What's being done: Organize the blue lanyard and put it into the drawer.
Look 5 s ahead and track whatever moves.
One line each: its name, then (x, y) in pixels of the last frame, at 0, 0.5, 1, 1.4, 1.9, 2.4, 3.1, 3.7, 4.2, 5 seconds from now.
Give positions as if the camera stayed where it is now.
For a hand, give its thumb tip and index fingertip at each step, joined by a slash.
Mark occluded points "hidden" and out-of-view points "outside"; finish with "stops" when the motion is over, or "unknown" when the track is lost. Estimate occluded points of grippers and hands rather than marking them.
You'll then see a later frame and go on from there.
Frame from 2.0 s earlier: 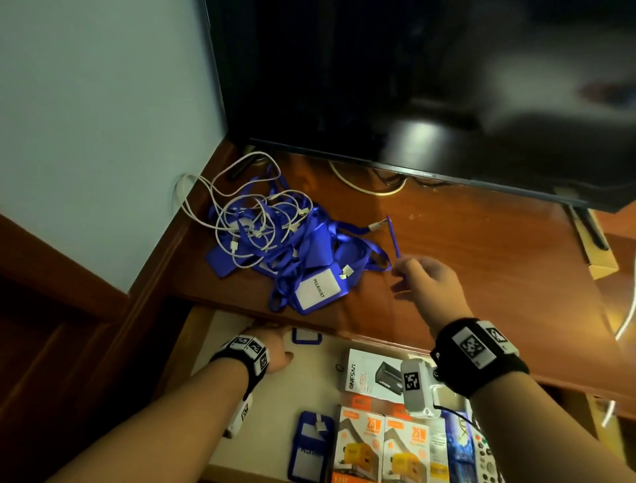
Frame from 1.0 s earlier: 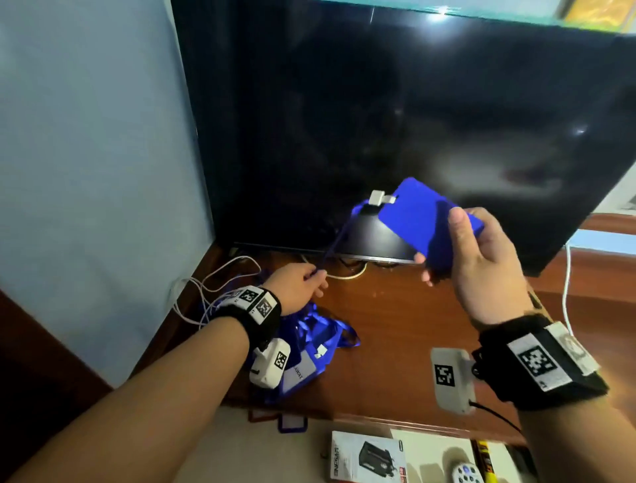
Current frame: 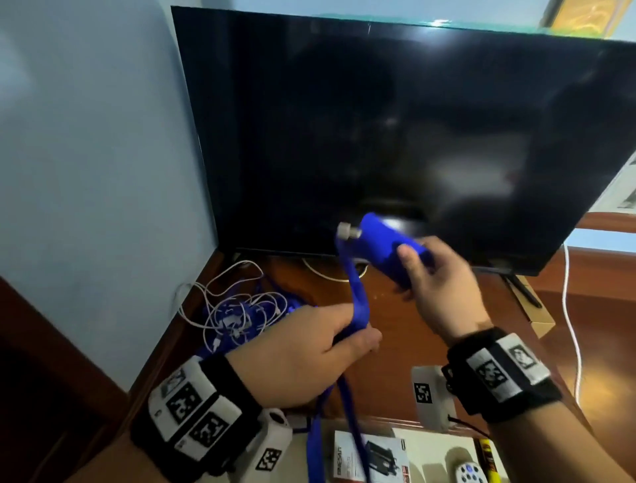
blue lanyard with badge holder: (388, 249) (340, 319) (298, 421) (334, 361) (292, 452) outside outside outside outside outside
blue lanyard with badge holder: (301, 375) (301, 375) (301, 375) (301, 375) (301, 375) (301, 375) (301, 375) (307, 370) (353, 313) (396, 272)
left hand: (382, 332)/(374, 350) (292, 293)/(283, 312) (309, 326)/(290, 338) (307, 393)/(304, 409) (293, 410)/(273, 413) (284, 471)/(279, 468) outside outside (298, 433)/(283, 445) (384, 320)/(354, 333)
right hand: (403, 247)/(402, 258) (352, 336)/(348, 326) (319, 421)/(314, 416) (344, 369)/(341, 364) (302, 455)/(306, 443) (307, 459)/(313, 447) (314, 382)/(311, 377) (309, 368)/(328, 364) (363, 301)/(360, 303) (414, 267)/(417, 263)

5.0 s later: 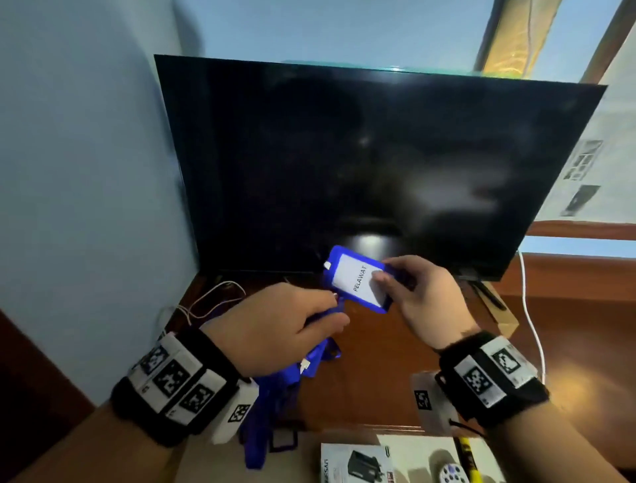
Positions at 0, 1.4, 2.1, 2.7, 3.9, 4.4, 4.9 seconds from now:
blue lanyard with badge holder: (358, 279) (278, 361) (230, 459) outside outside stops
blue lanyard with badge holder: (282, 362) (282, 362) (282, 362) (282, 362) (318, 320) (355, 216) (369, 160)
left hand: (348, 320)/(324, 334) (270, 351)/(259, 368) (236, 444)/(236, 451) outside outside (290, 312)/(279, 289) (356, 201)/(346, 178)
right hand: (377, 275)/(379, 271) (295, 361)/(301, 360) (245, 469)/(256, 462) (298, 390)/(301, 391) (329, 314)/(334, 312) (367, 212)/(376, 214) (403, 145)/(407, 152)

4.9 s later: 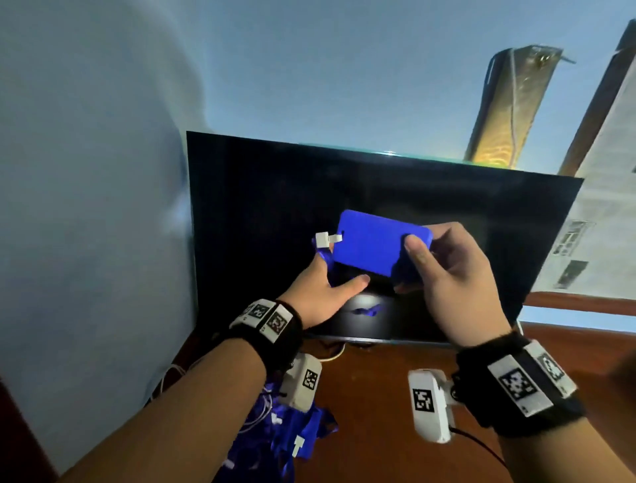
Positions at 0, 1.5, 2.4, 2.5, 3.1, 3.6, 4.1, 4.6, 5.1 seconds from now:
blue lanyard with badge holder: (381, 244) (352, 329) outside outside outside outside outside outside outside
blue lanyard with badge holder: (306, 434) (306, 434) (306, 434) (306, 434) (306, 434) (306, 434) (306, 434) (304, 424) (324, 427)
left hand: (366, 278)/(356, 253) (308, 371)/(292, 397) outside outside outside outside outside outside (303, 446)/(301, 418)
right hand: (414, 238)/(417, 243) (372, 333)/(380, 341) outside outside outside outside (322, 479)/(324, 479) (298, 440)/(316, 446) (345, 410)/(353, 418)

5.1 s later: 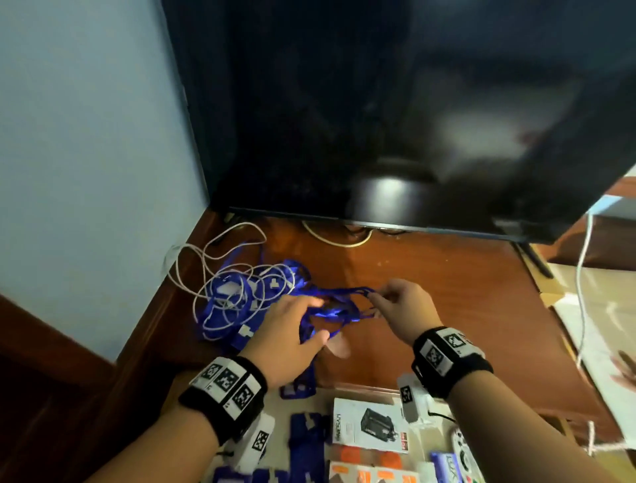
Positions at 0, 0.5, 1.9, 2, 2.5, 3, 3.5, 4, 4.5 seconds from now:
blue lanyard with badge holder: (348, 313) (377, 254) (401, 214) (432, 170) (474, 135) (358, 291) (354, 338) (325, 347) (310, 322)
left hand: (325, 330)/(323, 303) (347, 244)/(338, 256) (281, 182)/(289, 188) (282, 230)/(309, 195) (392, 250)/(398, 261) (326, 185)/(308, 212) (350, 224)/(318, 246) (346, 278)/(316, 292) (293, 312)/(299, 295)
right hand: (371, 297)/(379, 305) (400, 214)/(405, 217) (431, 244)/(429, 245) (457, 205)/(454, 211) (490, 156)/(494, 161) (390, 289)/(385, 284) (364, 325)/(365, 328) (340, 336)/(338, 333) (332, 336)/(329, 335)

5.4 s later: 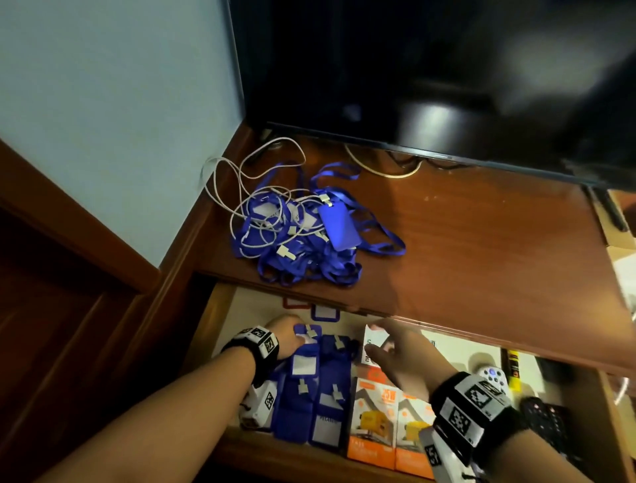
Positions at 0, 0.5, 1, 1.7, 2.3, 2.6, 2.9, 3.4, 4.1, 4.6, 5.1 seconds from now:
blue lanyard with badge holder: (339, 225) (339, 225) (343, 217) (521, 67) (493, 172) (576, 115) (562, 131) (467, 189) (451, 207) (441, 193) (345, 263)
left hand: (307, 338)/(305, 333) (300, 334)/(306, 313) (285, 313)/(291, 312) (425, 102)/(426, 124) (509, 22)/(451, 57) (469, 141)/(431, 189) outside/(391, 57) outside (507, 84)/(468, 107) (455, 159)/(413, 183) (327, 237)/(333, 219)
right hand: (367, 343)/(370, 325) (347, 272)/(348, 261) (335, 246)/(360, 214) (590, 39)/(549, 63) (549, 145)/(533, 165) (628, 94)/(611, 103) (601, 113)/(586, 121) (465, 180)/(466, 183) (461, 183)/(458, 189) (448, 170)/(446, 181) (377, 247)/(368, 254)

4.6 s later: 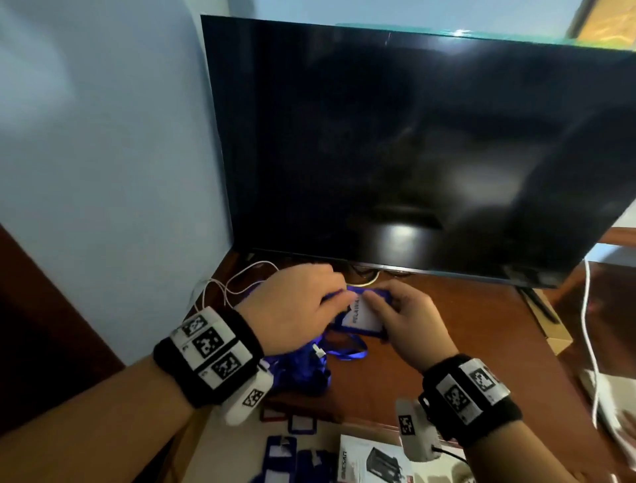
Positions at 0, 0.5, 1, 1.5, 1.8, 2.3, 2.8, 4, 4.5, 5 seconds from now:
blue lanyard with badge holder: (358, 312) (299, 369) (252, 437) (242, 472) (248, 477) (247, 472) (245, 466) hidden hidden hidden
blue lanyard with badge holder: hidden hidden (309, 364) (309, 364) (305, 352) (309, 345) (299, 310) (338, 306) (357, 299) (290, 215)
left hand: (354, 293)/(332, 308) (285, 348)/(290, 333) (247, 424)/(256, 415) (243, 450)/(241, 453) (250, 451)/(240, 447) (241, 448)/(247, 436) outside/(223, 479) (369, 285)/(359, 274) (359, 230)/(378, 243) (280, 181)/(286, 183)
right hand: (367, 293)/(368, 300) (323, 354)/(318, 360) (264, 460)/outside (304, 381)/(304, 388) (295, 360)/(306, 356) (317, 334)/(315, 333) (329, 262)/(330, 264) (428, 108)/(420, 97) (349, 327)/(372, 285) (416, 317)/(414, 300)

